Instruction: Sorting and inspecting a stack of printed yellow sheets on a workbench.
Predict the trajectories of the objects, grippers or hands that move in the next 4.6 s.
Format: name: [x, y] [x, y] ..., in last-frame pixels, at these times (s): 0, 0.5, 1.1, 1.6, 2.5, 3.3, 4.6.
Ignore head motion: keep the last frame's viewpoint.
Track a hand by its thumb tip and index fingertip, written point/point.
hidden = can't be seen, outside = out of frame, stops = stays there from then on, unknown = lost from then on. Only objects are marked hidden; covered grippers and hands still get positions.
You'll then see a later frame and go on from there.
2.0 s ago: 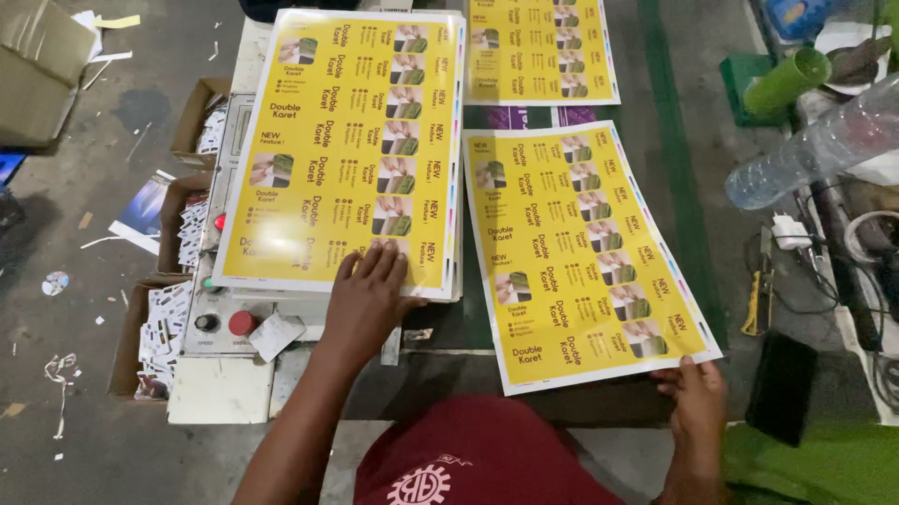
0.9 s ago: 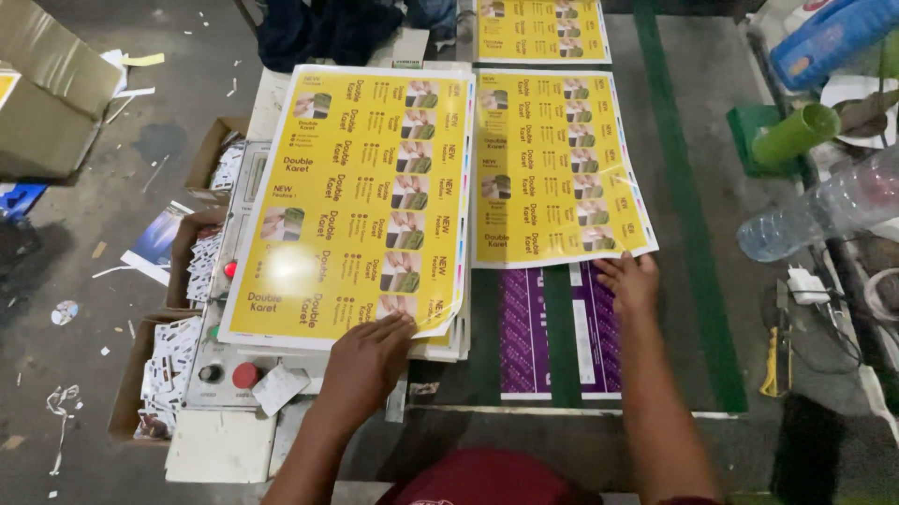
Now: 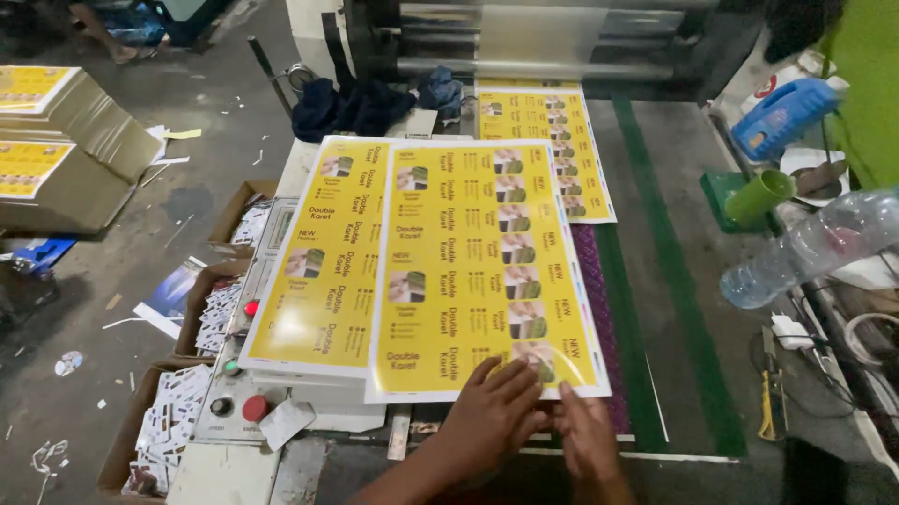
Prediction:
yellow printed sheet: [480, 264] [574, 305] [556, 235] [533, 123] [533, 123] [533, 123] hidden
yellow printed sheet: [330, 252] [330, 252] [330, 252] [356, 247] [560, 274] [556, 232] [549, 151]
yellow printed sheet: hidden hidden hidden [428, 357] [428, 357] [378, 260] [580, 310]
left hand: [543, 418]/[538, 389] [420, 392]/[414, 354] [406, 401]/[415, 369] [384, 346]/[391, 341] [433, 385]/[404, 332] [385, 400]/[391, 379] [432, 402]/[415, 361]
right hand: [567, 391]/[559, 383] [652, 412]/[642, 413] [618, 310]/[615, 306] [595, 343]/[594, 331] [660, 410]/[656, 403] [621, 317]/[618, 312] [637, 426]/[633, 418]

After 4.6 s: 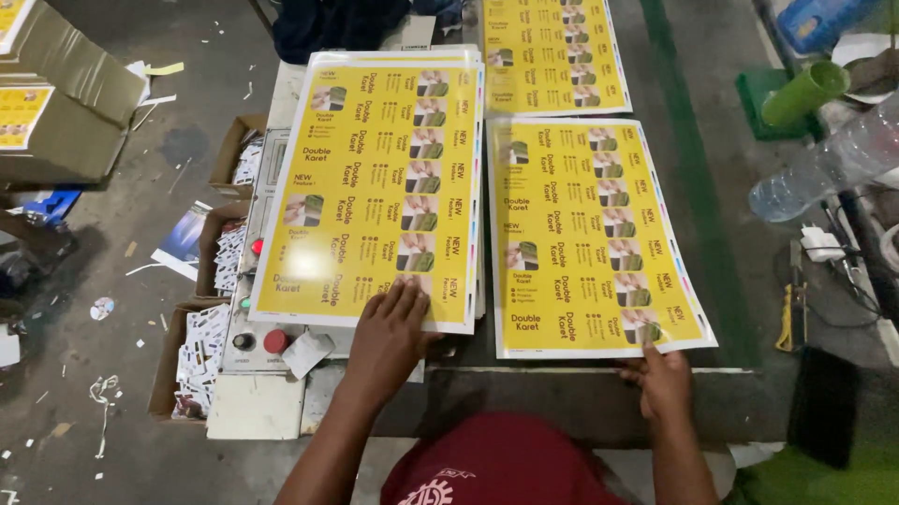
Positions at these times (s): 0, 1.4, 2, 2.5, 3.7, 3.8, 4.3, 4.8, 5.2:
yellow printed sheet: [590, 231] [508, 65] [508, 65] [508, 65] hidden hidden hidden hidden hidden
yellow printed sheet: [377, 189] [424, 202] [572, 241] [564, 210] [579, 65] stops
yellow printed sheet: hidden [288, 196] [288, 196] [370, 193] [530, 241] [556, 248] [582, 246] [566, 180] [555, 78]
yellow printed sheet: hidden hidden hidden hidden [364, 190] [364, 190] [382, 190] [381, 191] [433, 188]
left hand: [439, 333]/[419, 295] [520, 356]/[522, 324] [406, 324]/[402, 293] [397, 327]/[401, 320] [473, 332]/[467, 300] [455, 346]/[436, 289] [401, 323]/[404, 312] [390, 315]/[391, 308] [495, 323]/[499, 310]
right hand: [649, 345]/[645, 337] [549, 334]/[536, 321] [668, 367]/[665, 359] [633, 303]/[634, 295] [628, 361]/[622, 351] [647, 369]/[642, 360] [644, 366]/[642, 358] [620, 289]/[625, 279] [549, 343]/[548, 318]

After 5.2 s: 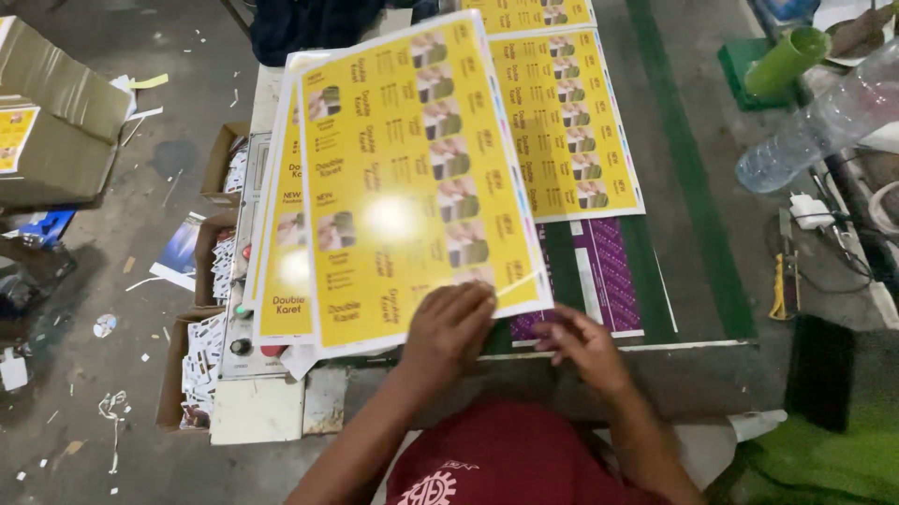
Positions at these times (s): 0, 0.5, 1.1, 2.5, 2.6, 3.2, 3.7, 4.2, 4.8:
yellow printed sheet: [419, 182] [555, 203] [570, 238] [536, 65] stops
yellow printed sheet: [285, 203] [285, 203] [369, 182] [523, 233] [543, 236] [579, 238] [566, 185] [558, 107] [559, 16]
yellow printed sheet: hidden hidden hidden [353, 169] [353, 169] [353, 169] [368, 176] [369, 172] [400, 173]
left hand: [494, 313]/[497, 299] [466, 331]/[458, 294] [409, 313]/[408, 307] [452, 326]/[418, 274] [446, 330]/[410, 270] [407, 307]/[414, 276] [413, 307]/[416, 300] [408, 311]/[412, 292] [445, 294]/[450, 271]
right hand: [552, 327]/[550, 303] [631, 336]/[626, 330] [652, 356]/[647, 351] [656, 338]/[654, 327] [670, 345]/[667, 331] [667, 361]/[667, 350] [644, 306]/[643, 302] [626, 228]/[622, 224] [565, 294]/[557, 273]

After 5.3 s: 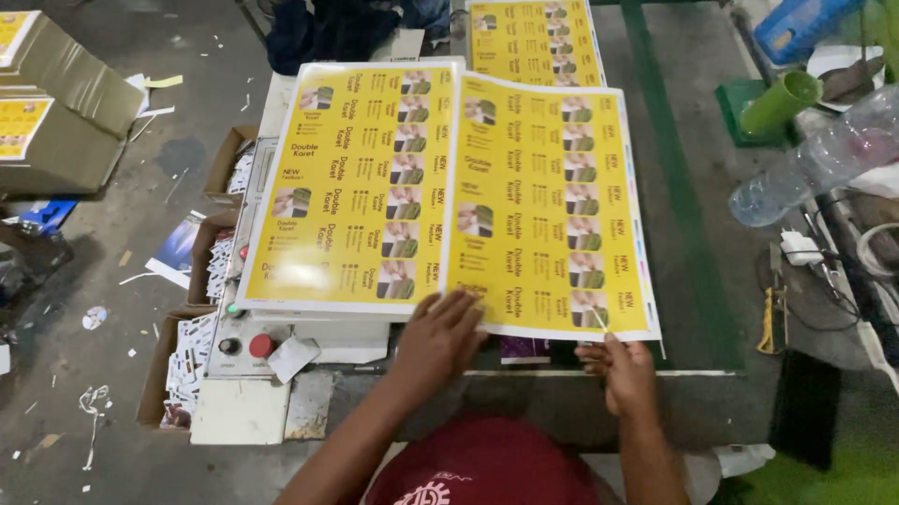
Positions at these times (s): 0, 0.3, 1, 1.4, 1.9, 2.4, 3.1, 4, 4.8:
yellow printed sheet: [545, 208] [568, 227] [529, 149] [529, 149] [529, 149] [529, 149] [529, 149] [529, 149] hidden
yellow printed sheet: [358, 182] [358, 182] [358, 188] [340, 191] [421, 229] [571, 231] [557, 168] [452, 45] [452, 45]
yellow printed sheet: hidden hidden hidden [419, 269] [419, 269] [419, 269] [355, 193] [433, 225] [553, 220]
yellow printed sheet: hidden hidden hidden hidden hidden hidden hidden [290, 199] [353, 185]
left hand: [484, 333]/[479, 306] [419, 327]/[401, 288] [389, 313]/[398, 304] [369, 278]/[355, 279] [501, 372]/[504, 346] [412, 331]/[390, 287] [387, 311]/[384, 318] [491, 344]/[492, 318] [392, 316]/[397, 306]
right hand: [612, 337]/[603, 335] [642, 340]/[637, 340] [625, 288]/[629, 276] [577, 340]/[574, 323] [527, 342]/[506, 337] [648, 343]/[650, 333] [630, 254]/[635, 250] [572, 322]/[566, 314] [626, 315]/[624, 316]

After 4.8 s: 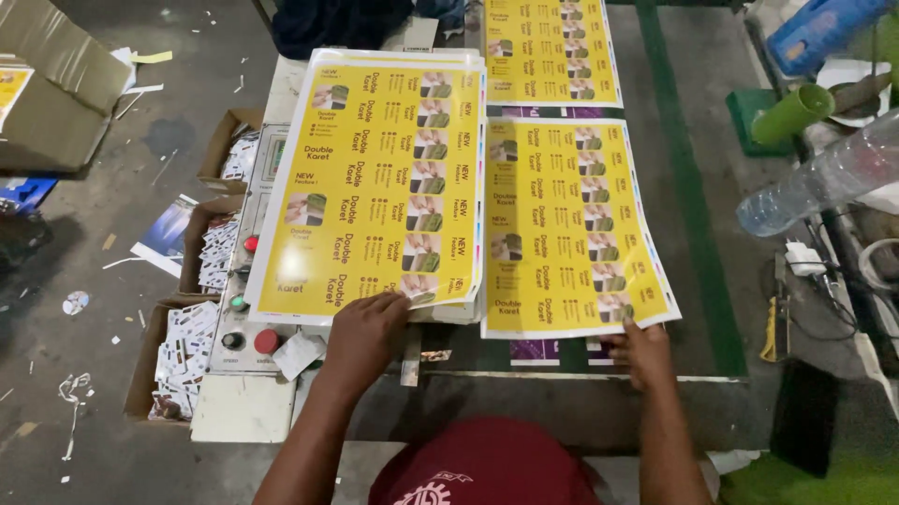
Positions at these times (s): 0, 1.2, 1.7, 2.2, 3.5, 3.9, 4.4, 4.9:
yellow printed sheet: [570, 224] [566, 71] [566, 71] [566, 71] hidden hidden hidden hidden
yellow printed sheet: [377, 182] [566, 259] [582, 263] [573, 95] stops
yellow printed sheet: hidden [377, 175] [377, 175] [388, 204] [596, 282] [580, 250] [649, 210] [649, 210]
yellow printed sheet: hidden hidden hidden [390, 57] [390, 57] [385, 184] [435, 256] [530, 301]
left hand: [407, 317]/[411, 306] [460, 317]/[453, 290] [425, 317]/[419, 283] [428, 323]/[430, 311] [402, 315]/[401, 278] [407, 295]/[405, 286] [478, 392]/[485, 369] [499, 397]/[505, 360]
right hand: [630, 320]/[626, 321] [646, 378]/[641, 367] [641, 380]/[637, 377] [625, 333]/[622, 323] [669, 399]/[664, 394] [637, 350]/[635, 344] [569, 379]/[564, 358] [596, 412]/[586, 399]

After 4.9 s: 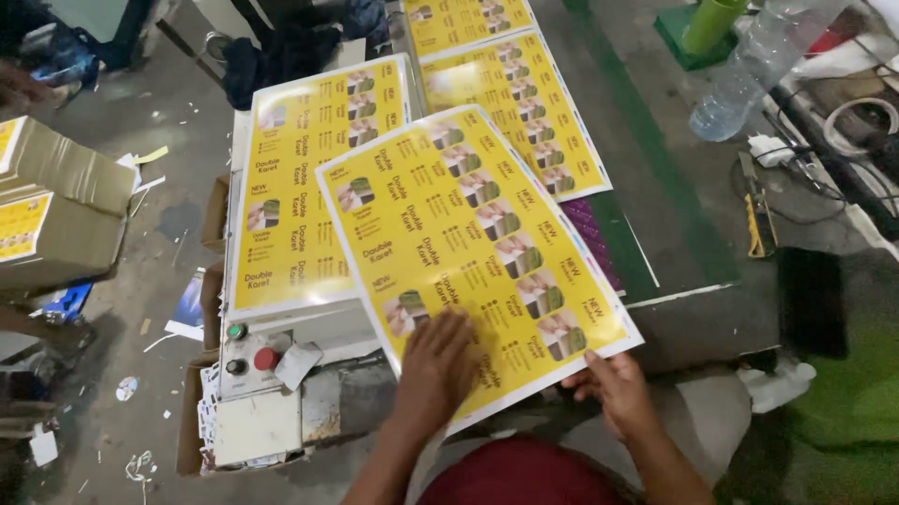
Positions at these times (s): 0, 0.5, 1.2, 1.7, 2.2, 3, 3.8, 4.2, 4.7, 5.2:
yellow printed sheet: [471, 260] [605, 260] [551, 215] outside outside outside outside outside outside hidden
yellow printed sheet: [302, 175] [302, 175] [339, 190] [371, 222] [476, 259] [550, 256] [482, 77] stops
yellow printed sheet: hidden hidden hidden [243, 209] [243, 209] [281, 188] [402, 216] [514, 221] [589, 259] [549, 243]
left hand: [476, 361]/[472, 324] [408, 293]/[383, 271] [394, 292]/[396, 276] [463, 322]/[461, 309] [466, 338]/[462, 308] [357, 294]/[354, 283] [480, 338]/[481, 314] [494, 346]/[486, 310] [373, 308]/[363, 285] [377, 310]/[373, 295]
right hand: [592, 358]/[581, 349] [694, 368]/[684, 363] [618, 293]/[614, 290] [561, 341]/[552, 319] [617, 335]/[607, 326] [667, 361]/[662, 354] [550, 356]/[540, 334] [600, 334]/[592, 322] [687, 366]/[679, 362] [633, 352]/[627, 348]

